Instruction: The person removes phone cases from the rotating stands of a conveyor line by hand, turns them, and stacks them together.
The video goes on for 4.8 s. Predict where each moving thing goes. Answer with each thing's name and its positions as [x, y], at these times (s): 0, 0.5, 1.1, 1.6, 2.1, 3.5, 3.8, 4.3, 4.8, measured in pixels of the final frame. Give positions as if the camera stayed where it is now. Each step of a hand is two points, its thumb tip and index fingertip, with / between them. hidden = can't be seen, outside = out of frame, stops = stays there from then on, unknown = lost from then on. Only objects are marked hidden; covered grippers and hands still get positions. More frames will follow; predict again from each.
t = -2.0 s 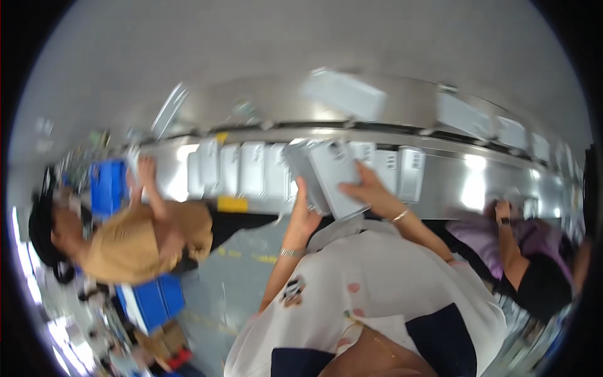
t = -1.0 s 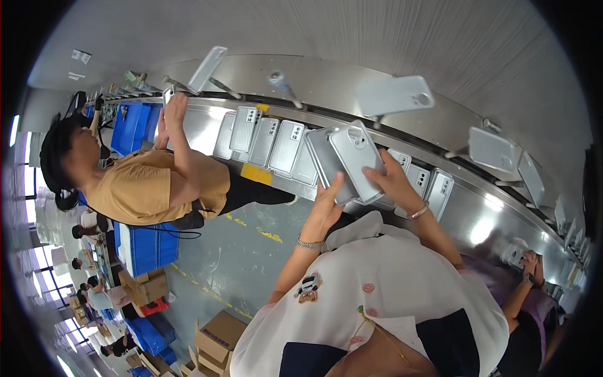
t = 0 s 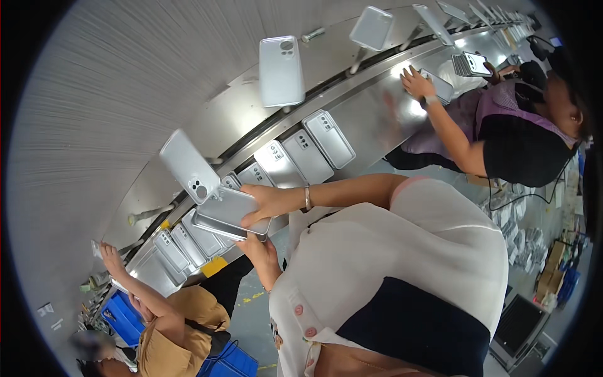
stack of silver phone cases: [219, 223] [220, 253] [229, 246] [219, 265] [284, 193] hidden hidden hidden hidden
silver phone case: [236, 209] [189, 203] [280, 109] [280, 109] [280, 109] hidden hidden hidden hidden
silver phone case: hidden hidden [246, 228] [164, 178] [271, 92] hidden hidden hidden hidden
silver phone case: hidden hidden hidden hidden hidden [382, 92] [473, 116] stops
stack of silver phone cases: [330, 139] [330, 139] [330, 139] [330, 139] [330, 139] [371, 173] [371, 231] [337, 207] [358, 173]
silver phone case: hidden hidden hidden hidden hidden hidden [397, 299] [386, 192] [416, 53]
left hand: [249, 221]/[237, 215] [209, 270]/[225, 240] [240, 249]/[237, 234] [221, 268]/[226, 254] [278, 211]/[289, 197] [391, 200]/[375, 188] [410, 250]/[373, 224] [347, 220]/[344, 205] [369, 185]/[358, 174]
right hand: [248, 224]/[242, 199] [208, 198]/[207, 183] [247, 225]/[244, 210] [165, 189]/[167, 170] [293, 200]/[280, 181] [382, 96]/[367, 77] [389, 216]/[376, 204] [369, 165]/[356, 150] [380, 86]/[372, 83]

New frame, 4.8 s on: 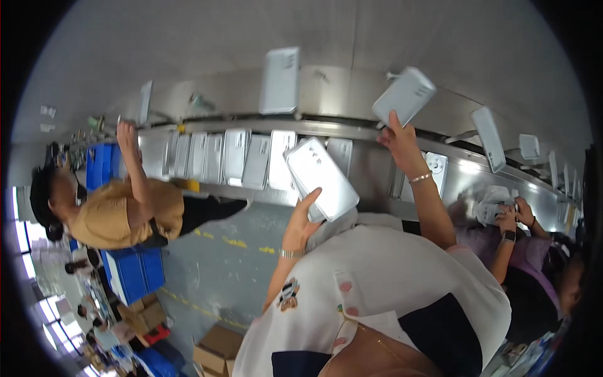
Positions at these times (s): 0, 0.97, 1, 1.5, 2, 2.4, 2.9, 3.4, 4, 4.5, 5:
stack of silver phone cases: [321, 179] [297, 181] [300, 178] [268, 190] [298, 174] hidden hidden hidden hidden hidden hidden
silver phone case: [404, 97] [462, 114] [462, 114] [462, 114] hidden hidden hidden hidden hidden hidden hidden
silver phone case: hidden hidden hidden [269, 117] [346, 86] [346, 86] [346, 86] [346, 86] hidden hidden hidden
silver phone case: hidden hidden hidden hidden hidden [347, 165] [323, 87] [418, 106] stops
stack of silver phone cases: [331, 169] [331, 169] [331, 169] [331, 169] [331, 169] [331, 169] [331, 169] [323, 184] [320, 185] [329, 182] [304, 191]
silver phone case: hidden hidden hidden hidden hidden hidden hidden [325, 180] [342, 142] [413, 97] [413, 97]
left hand: [318, 191]/[321, 181] [287, 190]/[308, 177] [298, 190]/[311, 176] [273, 190]/[279, 185] [286, 176]/[308, 169] [332, 186]/[336, 187] [340, 195]/[344, 191] [334, 212]/[328, 191] [320, 199]/[324, 185] [317, 204]/[329, 191] [284, 200]/[316, 185]
right hand: [379, 121]/[379, 117] [339, 138]/[341, 130] [331, 153]/[334, 141] [272, 121]/[276, 110] [320, 153]/[322, 146] [355, 171]/[354, 160] [327, 99]/[329, 87] [343, 181]/[344, 162] [351, 148]/[350, 136] [379, 134]/[380, 129] [329, 134]/[328, 122]

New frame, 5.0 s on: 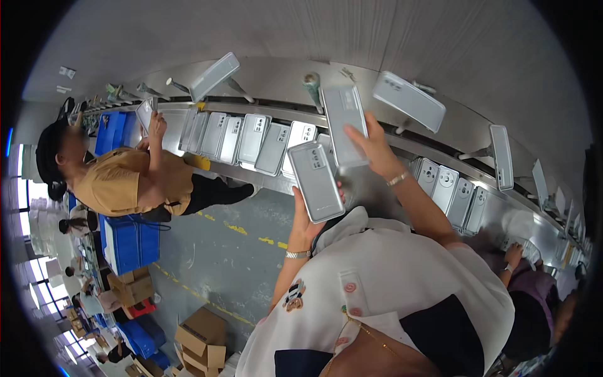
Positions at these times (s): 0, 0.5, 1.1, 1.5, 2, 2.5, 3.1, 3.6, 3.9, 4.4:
stack of silver phone cases: [316, 181] [322, 175] [299, 174] [310, 170] [290, 172] [297, 172] [297, 163] [305, 177] hidden hidden
silver phone case: [344, 125] [414, 100] [414, 100] [414, 100] [414, 100] hidden hidden hidden hidden hidden
silver phone case: hidden hidden [303, 76] [385, 81] [467, 126] [467, 126] [467, 126] hidden hidden hidden
silver phone case: hidden hidden hidden hidden [256, 130] [339, 69] [500, 181] [500, 181] [500, 181] hidden
silver phone case: hidden hidden hidden hidden hidden hidden [303, 148] [349, 83] [409, 108] [409, 108]
silver phone case: hidden hidden hidden hidden hidden hidden hidden hidden [318, 173] [285, 71]
left hand: [295, 187]/[328, 177] [322, 196]/[330, 174] [285, 176]/[309, 170] [293, 172]/[321, 163] [283, 179]/[303, 170] [284, 181]/[312, 170] [316, 180]/[303, 164] [289, 184]/[316, 173] [313, 185]/[333, 177] [305, 186]/[309, 184]
right hand: [348, 127]/[348, 115] [364, 151]/[369, 133] [312, 111]/[311, 91] [356, 137]/[366, 108] [307, 156]/[306, 137] [348, 107]/[353, 86] [319, 178]/[312, 156] [352, 113]/[355, 96] [329, 200]/[327, 175] [298, 109]/[295, 92]

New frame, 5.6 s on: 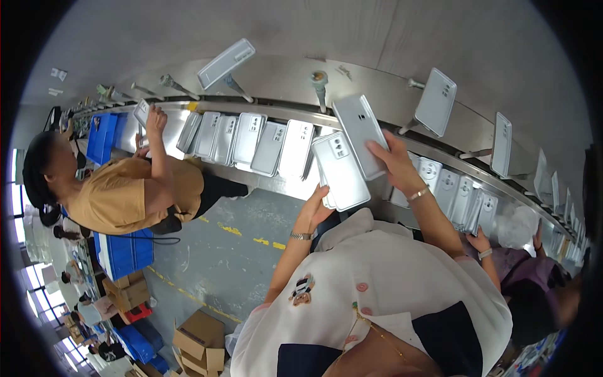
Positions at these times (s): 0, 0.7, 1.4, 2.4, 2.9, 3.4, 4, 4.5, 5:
stack of silver phone cases: [340, 172] [284, 159] [277, 160] [273, 163] [271, 162] [273, 158] [319, 163] [306, 145] [298, 159]
silver phone case: [360, 135] [418, 93] [418, 93] [418, 93] hidden hidden hidden hidden hidden
silver phone case: hidden [289, 144] [315, 66] [494, 122] [494, 122] [494, 122] hidden hidden hidden
silver phone case: hidden hidden hidden [293, 58] [402, 85] [402, 85] [402, 85] hidden hidden
silver phone case: hidden hidden hidden hidden [266, 150] [262, 154] [406, 70] [494, 126] [494, 126]
silver phone case: hidden hidden hidden hidden hidden hidden hidden [317, 139] [374, 69]
left hand: [327, 188]/[335, 174] [293, 169]/[289, 151] [271, 177]/[273, 162] [274, 181]/[271, 164] [271, 172]/[285, 160] [276, 178]/[292, 154] [294, 160]/[328, 158] [326, 161]/[320, 143] [284, 163]/[308, 160]
right hand: [372, 140]/[369, 132] [304, 176]/[307, 144] [321, 100]/[321, 82] [300, 93]/[300, 75] [287, 188]/[298, 146] [286, 195]/[294, 149] [399, 108]/[405, 91] [326, 182]/[333, 144] [368, 99]/[375, 82]

